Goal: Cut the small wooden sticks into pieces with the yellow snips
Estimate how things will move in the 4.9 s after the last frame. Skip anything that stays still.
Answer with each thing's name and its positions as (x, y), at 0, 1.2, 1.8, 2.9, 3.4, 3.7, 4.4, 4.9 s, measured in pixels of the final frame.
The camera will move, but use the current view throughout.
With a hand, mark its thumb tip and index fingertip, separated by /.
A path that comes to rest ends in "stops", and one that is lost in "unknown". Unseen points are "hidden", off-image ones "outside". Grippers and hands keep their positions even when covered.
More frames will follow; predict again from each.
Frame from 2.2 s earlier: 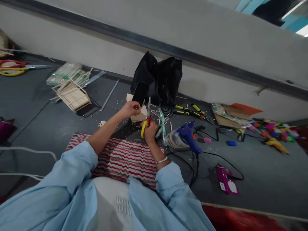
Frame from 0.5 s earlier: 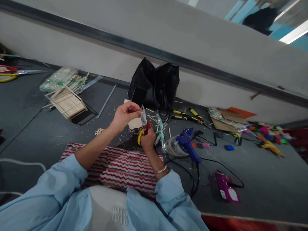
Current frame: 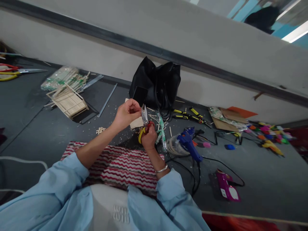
left hand: (143, 114)/(138, 109) (141, 115)/(137, 109) (143, 112)/(139, 106) (139, 114)/(140, 106) (138, 114)/(139, 105) (138, 114)/(138, 104) (124, 115)/(128, 114) (112, 126)/(113, 128)

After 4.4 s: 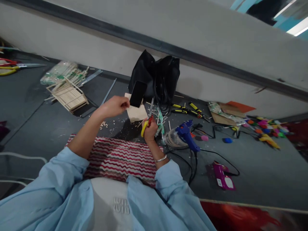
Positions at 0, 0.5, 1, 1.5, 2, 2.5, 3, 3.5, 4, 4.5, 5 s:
small wooden stick: hidden hidden hidden (142, 102) (143, 101) (145, 103) (144, 105) (144, 106) (143, 106) (146, 108) (144, 106)
left hand: (125, 109)/(129, 108) (113, 120)/(114, 122) (139, 107)/(135, 107) (142, 104)/(142, 105) (145, 102)/(141, 102) (145, 105)/(143, 103) (144, 107)/(142, 103) (145, 108)/(141, 104) (145, 108)/(141, 103) (146, 107)/(141, 102) (145, 106)/(142, 100)

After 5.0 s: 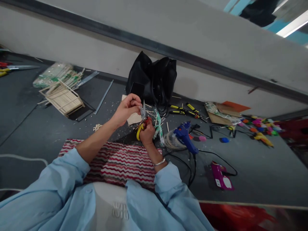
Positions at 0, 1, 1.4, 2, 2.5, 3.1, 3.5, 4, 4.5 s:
yellow and red handled scissors: (143, 121) (143, 120) (143, 120) (143, 121) (143, 120) (145, 119) (150, 119) stops
left hand: (142, 108)/(139, 102) (142, 108)/(139, 102) (140, 107)/(137, 100) (140, 107)/(138, 99) (140, 108)/(139, 100) (138, 110)/(139, 101) (107, 119)/(107, 120) (132, 122)/(133, 123) (136, 128)/(136, 127)

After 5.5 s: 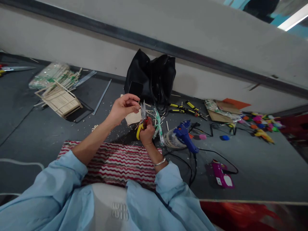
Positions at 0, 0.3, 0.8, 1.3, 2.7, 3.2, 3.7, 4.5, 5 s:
left hand: (141, 107)/(139, 100) (140, 110)/(139, 100) (135, 110)/(138, 93) stops

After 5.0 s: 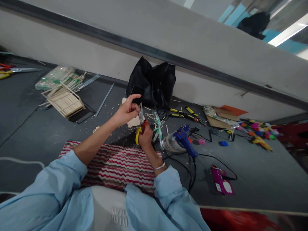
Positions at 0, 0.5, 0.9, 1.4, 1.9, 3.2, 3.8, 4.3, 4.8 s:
left hand: (137, 114)/(141, 97) (138, 115)/(142, 97) (139, 114)/(142, 97) (141, 112)/(143, 98) (141, 110)/(143, 97) (138, 113)/(141, 97) (139, 111)/(141, 93) (121, 118)/(125, 120) (114, 127)/(114, 129)

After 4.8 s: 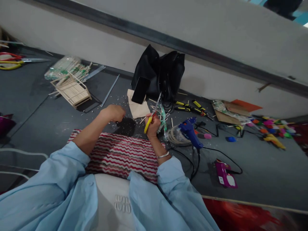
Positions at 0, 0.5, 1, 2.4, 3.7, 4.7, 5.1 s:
small wooden stick: hidden (144, 117) (147, 116) (151, 98) (147, 99) stops
left hand: (119, 118)/(119, 120) (137, 123)/(138, 124) (147, 114)/(149, 113) (149, 97)/(149, 93) (146, 102)/(146, 95) (145, 104)/(145, 105) (144, 105)/(145, 107)

